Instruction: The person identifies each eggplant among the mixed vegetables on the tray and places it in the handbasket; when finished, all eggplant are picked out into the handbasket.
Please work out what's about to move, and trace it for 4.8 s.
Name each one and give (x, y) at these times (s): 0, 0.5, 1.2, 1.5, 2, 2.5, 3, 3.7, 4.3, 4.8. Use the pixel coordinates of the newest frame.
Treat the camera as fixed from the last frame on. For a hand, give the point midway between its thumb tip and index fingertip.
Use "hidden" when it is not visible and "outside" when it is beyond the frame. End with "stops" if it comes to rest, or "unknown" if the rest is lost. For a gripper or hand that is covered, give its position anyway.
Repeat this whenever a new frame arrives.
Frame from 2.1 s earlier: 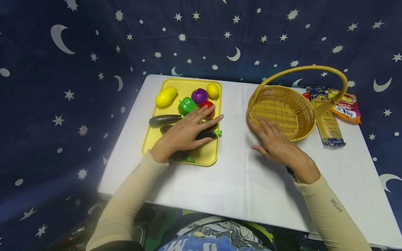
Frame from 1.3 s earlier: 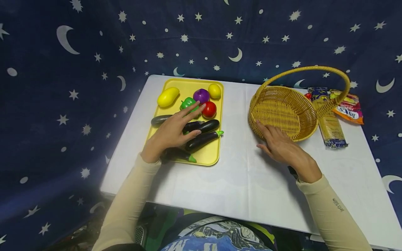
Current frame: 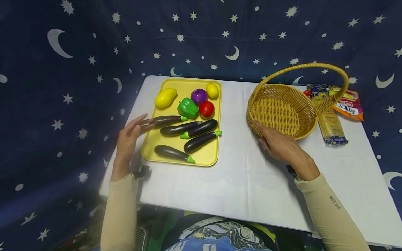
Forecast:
left hand: (143, 120) (143, 127) (146, 133) (147, 137) stops

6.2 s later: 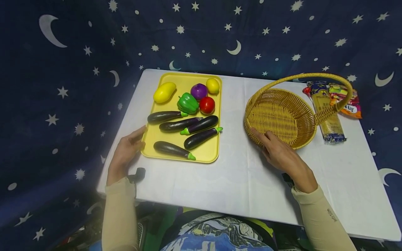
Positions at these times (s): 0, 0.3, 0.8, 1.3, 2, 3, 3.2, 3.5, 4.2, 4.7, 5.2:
dark purple eggplant: (201, 138) (201, 138) (201, 138) (201, 138) (201, 138) (200, 139) (200, 139) (199, 138) (202, 138) (203, 137) (214, 137)
right hand: (260, 141) (260, 140) (246, 132) (217, 129) (210, 130) (210, 132) (210, 131) (210, 131) (216, 136) (218, 137) (231, 137)

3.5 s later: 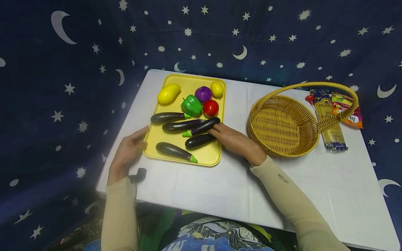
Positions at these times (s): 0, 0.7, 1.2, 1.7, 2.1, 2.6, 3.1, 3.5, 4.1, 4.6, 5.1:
dark purple eggplant: (202, 141) (205, 141) (207, 140) (218, 141) (238, 140) (257, 135) (272, 129) (273, 122) (277, 112) (275, 108) (275, 109)
right hand: (214, 134) (220, 139) (222, 140) (235, 141) (256, 143) (280, 141) (296, 133) (295, 124) (293, 111) (285, 107) (286, 105)

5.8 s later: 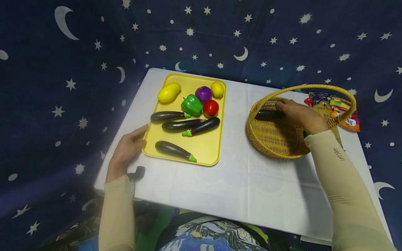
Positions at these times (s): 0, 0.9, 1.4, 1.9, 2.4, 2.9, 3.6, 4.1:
right hand: (285, 112) (283, 115) (284, 114) (284, 114) (284, 113) (281, 111) (276, 121) (237, 138)

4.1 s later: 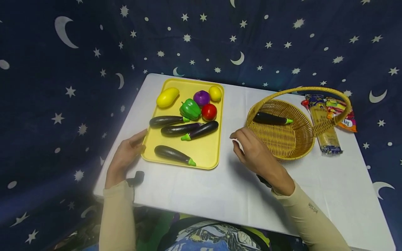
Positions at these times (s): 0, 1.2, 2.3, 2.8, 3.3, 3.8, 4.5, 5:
dark purple eggplant: (174, 154) (174, 154) (173, 154) (172, 154) (176, 154) (183, 150) (199, 146) (217, 141)
right hand: (235, 140) (187, 156) (185, 159) (184, 159) (189, 157) (193, 150) (209, 146) (228, 142)

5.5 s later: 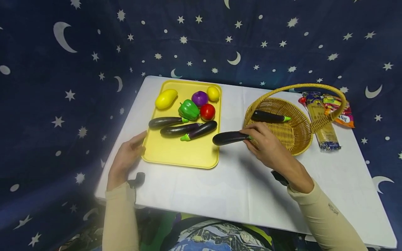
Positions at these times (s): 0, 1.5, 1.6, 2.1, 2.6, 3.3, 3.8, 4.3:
dark purple eggplant: (232, 137) (279, 122) (278, 122) (274, 122) (264, 119) (264, 119) (266, 120) (266, 124)
right hand: (244, 138) (291, 121) (289, 121) (284, 119) (271, 116) (275, 113) (280, 111) (282, 117)

